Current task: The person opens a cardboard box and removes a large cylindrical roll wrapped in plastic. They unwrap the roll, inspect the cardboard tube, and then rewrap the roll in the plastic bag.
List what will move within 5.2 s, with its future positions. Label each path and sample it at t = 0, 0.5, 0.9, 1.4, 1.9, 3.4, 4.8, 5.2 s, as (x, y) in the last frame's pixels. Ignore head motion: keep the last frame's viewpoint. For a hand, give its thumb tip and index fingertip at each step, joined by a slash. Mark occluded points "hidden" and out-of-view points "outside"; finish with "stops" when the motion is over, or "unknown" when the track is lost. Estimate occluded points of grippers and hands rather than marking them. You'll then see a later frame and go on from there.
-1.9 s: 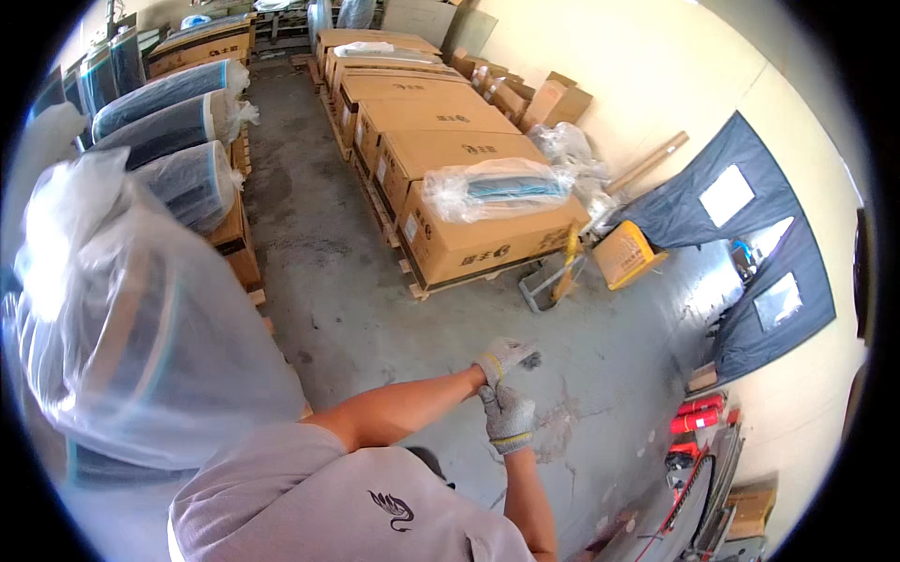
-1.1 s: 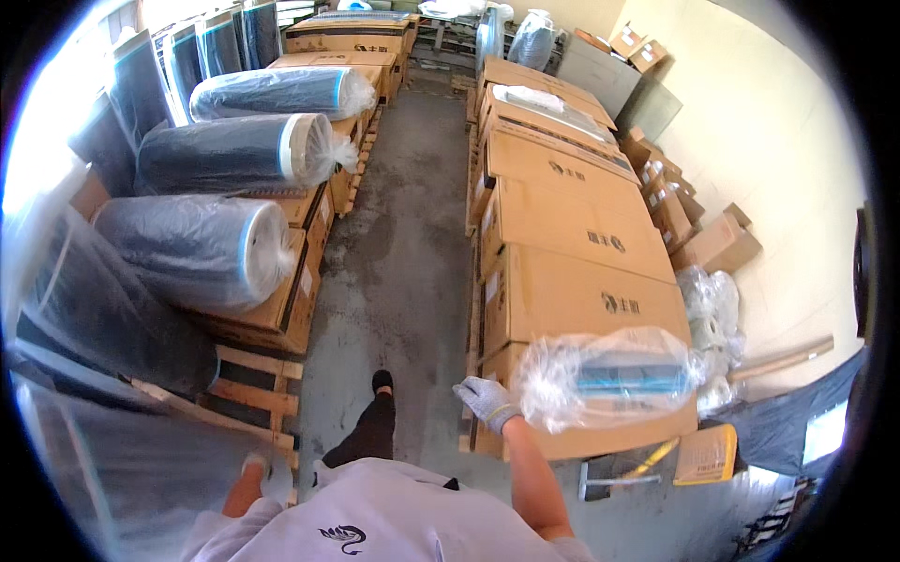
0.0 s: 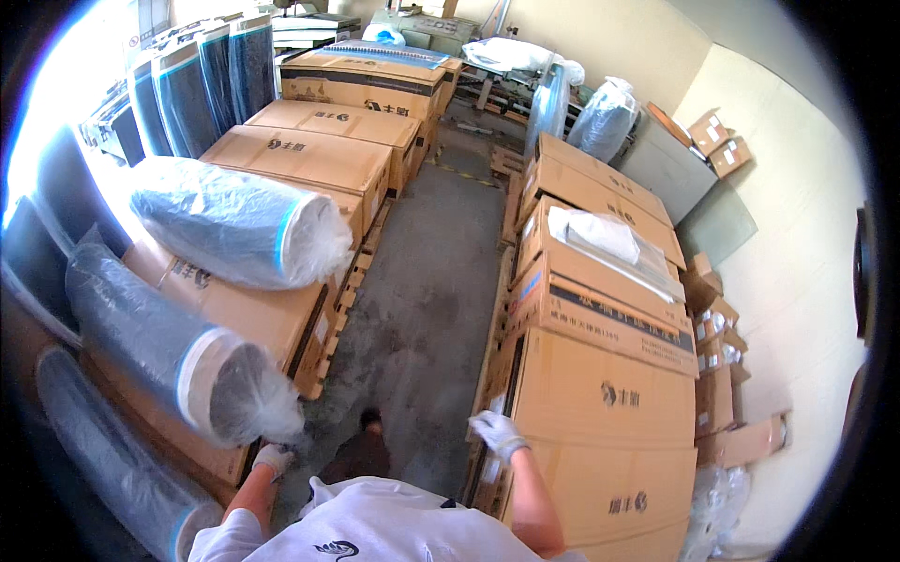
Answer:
long cardboard box: (337, 125) (337, 125) (337, 125) (337, 125) (346, 125) (365, 110) (355, 135) (352, 123)
left hand: (294, 454)/(286, 452) (383, 254)/(374, 258) (366, 224)/(360, 230) (364, 195)/(361, 204) (376, 158)/(372, 166) (389, 135)/(386, 135) (365, 168)/(347, 168) (362, 166)/(343, 166)
right hand: (472, 421)/(475, 421) (498, 253)/(496, 262) (463, 176)/(462, 182) (407, 160)/(405, 169) (406, 165)/(405, 170) (416, 82)/(416, 79) (343, 147)/(342, 148) (343, 117)/(351, 120)

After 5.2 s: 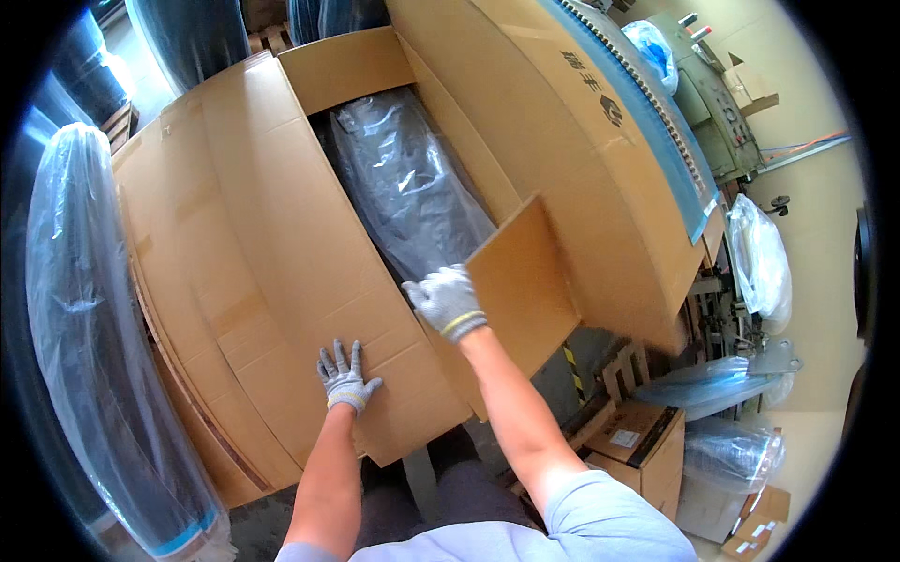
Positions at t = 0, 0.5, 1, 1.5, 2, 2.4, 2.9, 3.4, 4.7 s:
long cardboard box: (453, 253) (481, 300) (468, 280) (438, 274) (394, 321) (377, 316) (378, 356) (373, 361) hidden
plastic-wrapped roll with pale blue band: (405, 183) (405, 183) (405, 183) (426, 242) (482, 257) (487, 255) (480, 293) (482, 313) (485, 327)
left hand: (380, 381)/(354, 344) (378, 382)/(353, 342) (373, 381)/(347, 341) (374, 387)/(348, 349) (370, 379)/(344, 341) (376, 377)/(351, 337) (373, 375)/(350, 337) (363, 372)/(344, 336) unknown
right hand: (408, 284)/(427, 296) (580, 460)/(591, 429) (543, 396)/(548, 390) (506, 346)/(496, 344) (606, 320)/(599, 316) (608, 327)/(598, 320) (542, 390)/(553, 366) (542, 396)/(547, 372) (536, 397)/(541, 379)

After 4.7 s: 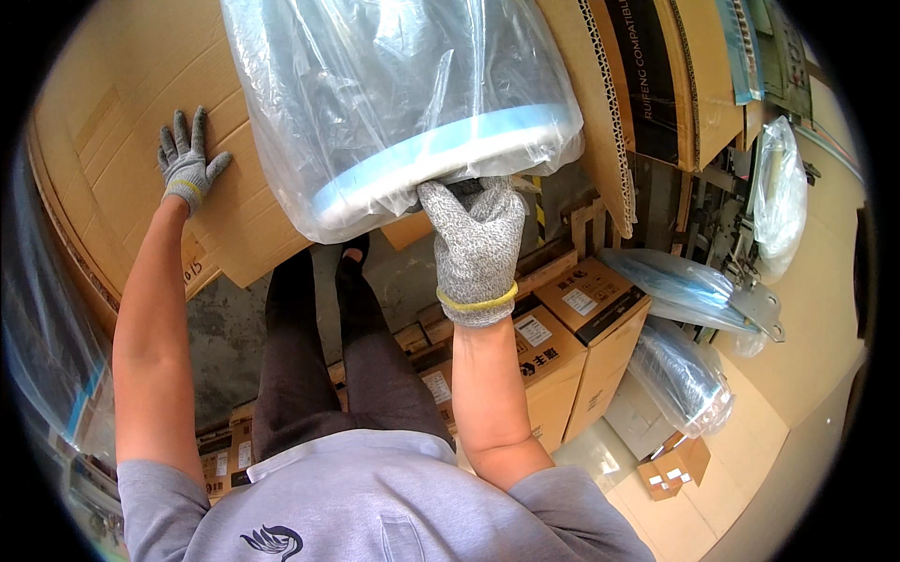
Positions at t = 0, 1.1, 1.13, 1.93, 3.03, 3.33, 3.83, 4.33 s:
long cardboard box: hidden hidden hidden hidden (362, 47) (373, 37) (418, 45) (426, 60)
plastic-wrapped roll with pale blue band: (404, 91) (404, 94) (404, 94) (403, 93) (377, 11) stops
right hand: (423, 187)/(442, 154) (419, 191)/(437, 158) (420, 191)/(437, 159) (422, 191)/(438, 159) (550, 119)/(565, 102) (656, 135)/(672, 118) (715, 131)/(739, 97) (712, 121)/(739, 92)

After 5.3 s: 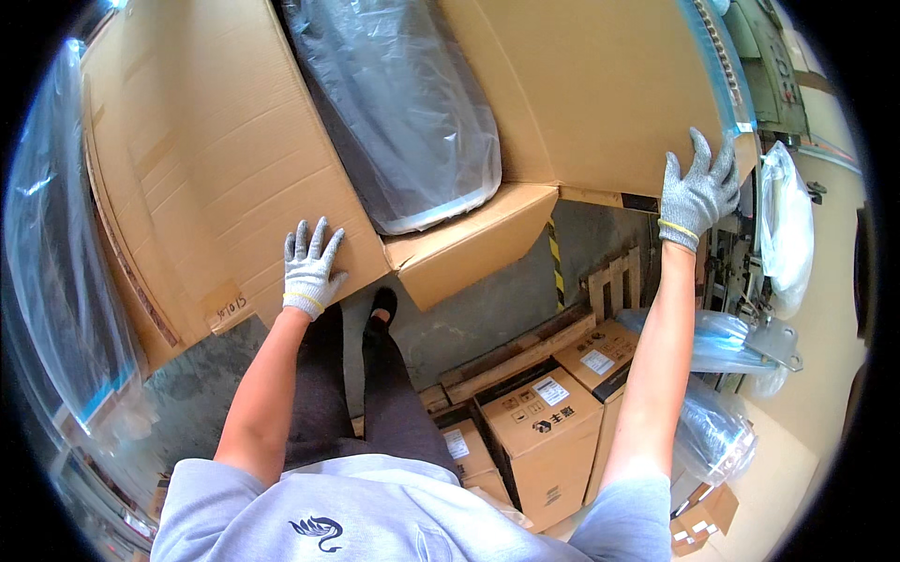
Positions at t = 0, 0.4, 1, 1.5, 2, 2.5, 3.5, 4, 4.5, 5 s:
long cardboard box: (422, 148) (429, 150) (430, 142) (440, 145) (453, 160) (403, 81) (424, 53) (341, 54) stops
plastic-wrapped roll with bright blue band: (59, 246) (59, 246) (59, 246) (59, 246) (59, 246) (59, 246) (59, 246) (59, 246) (59, 246) (66, 299)
left hand: (341, 275)/(339, 229) (360, 279)/(358, 250) (342, 256)/(383, 283) (347, 259)/(384, 267) (356, 247)/(408, 250) (354, 255)/(400, 258) (416, 316)/(409, 282) (271, 438)/(267, 434) (210, 444)/(204, 435) (97, 398)/(104, 391)
right hand: (673, 154)/(697, 129) (665, 156)/(690, 134) (673, 151)/(697, 129) (674, 157)/(697, 127) (711, 184)/(709, 141) (707, 174)/(693, 150) (670, 189)/(662, 162) (386, 344)/(379, 326) (231, 340)/(234, 316) (184, 308)/(182, 281)

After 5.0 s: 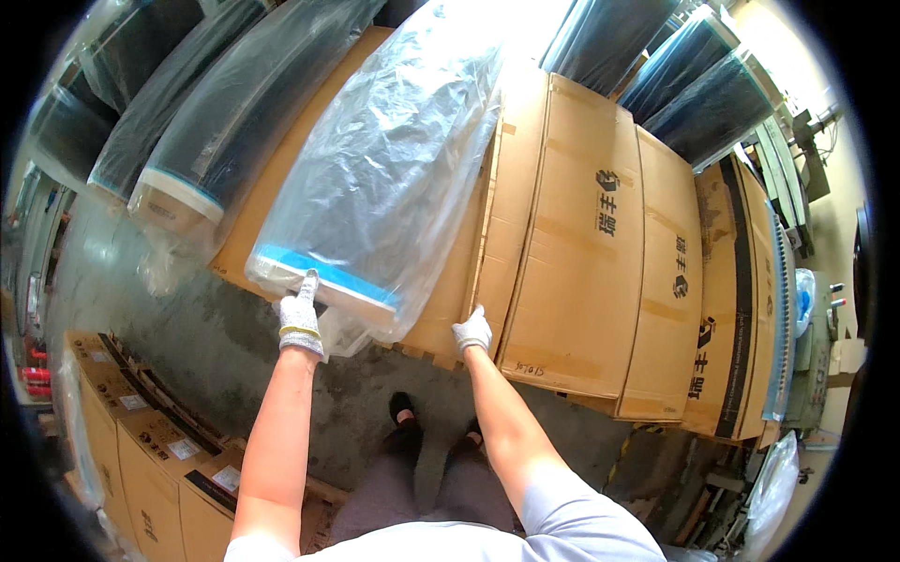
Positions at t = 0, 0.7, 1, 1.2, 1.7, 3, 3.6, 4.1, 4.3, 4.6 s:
plastic-wrapped roll with bright blue band: (382, 176) (471, 204) (569, 240) (606, 240) (663, 257) (686, 223) stops
long thin wooden strip: (488, 211) (655, 292) (660, 302) (688, 231) hidden hidden hidden hidden hidden hidden
long cardboard box: (450, 281) (450, 281) (450, 281) (450, 281) (450, 281) (492, 224) (477, 212) (442, 211) (440, 213) (445, 229)
left hand: (310, 272)/(309, 276) (499, 383)/(490, 369) (456, 456)/(451, 446) (385, 439)/(372, 434) (384, 391)/(369, 382) (478, 324)/(484, 309) (414, 295)/(402, 289) (310, 262)/(310, 220) (311, 265)/(312, 226) (312, 270)/(315, 230)
right hand: (460, 326)/(479, 310) (603, 392)/(612, 397) (587, 399)/(592, 398) (549, 437)/(557, 429) (600, 406)/(615, 400) (568, 366)/(597, 355) (606, 347)/(610, 344) (579, 333)/(593, 327) (585, 336)/(602, 329) (421, 241)/(432, 241)

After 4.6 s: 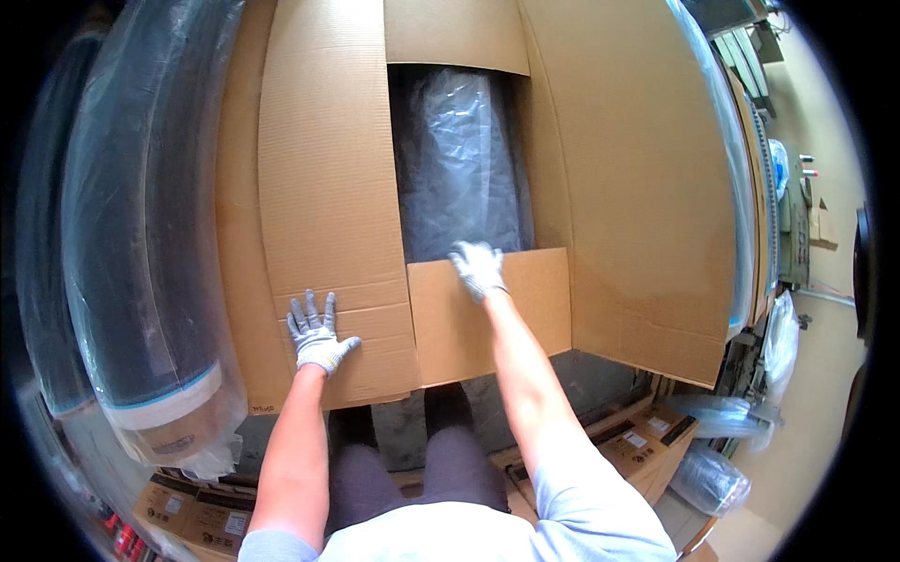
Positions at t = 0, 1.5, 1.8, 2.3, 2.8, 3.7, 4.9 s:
long cardboard box: (475, 218) (502, 324) (493, 315) (475, 284) (484, 285) (476, 277) hidden
plastic-wrapped roll with white end: (461, 162) (461, 162) (461, 162) (461, 162) (461, 162) (461, 162) (469, 233)
right hand: (465, 252)/(473, 244) (558, 377)/(598, 344) (552, 404)/(581, 357) (544, 347)/(533, 347) (610, 342)/(591, 352) (608, 343)/(583, 350) (532, 352)/(531, 343)

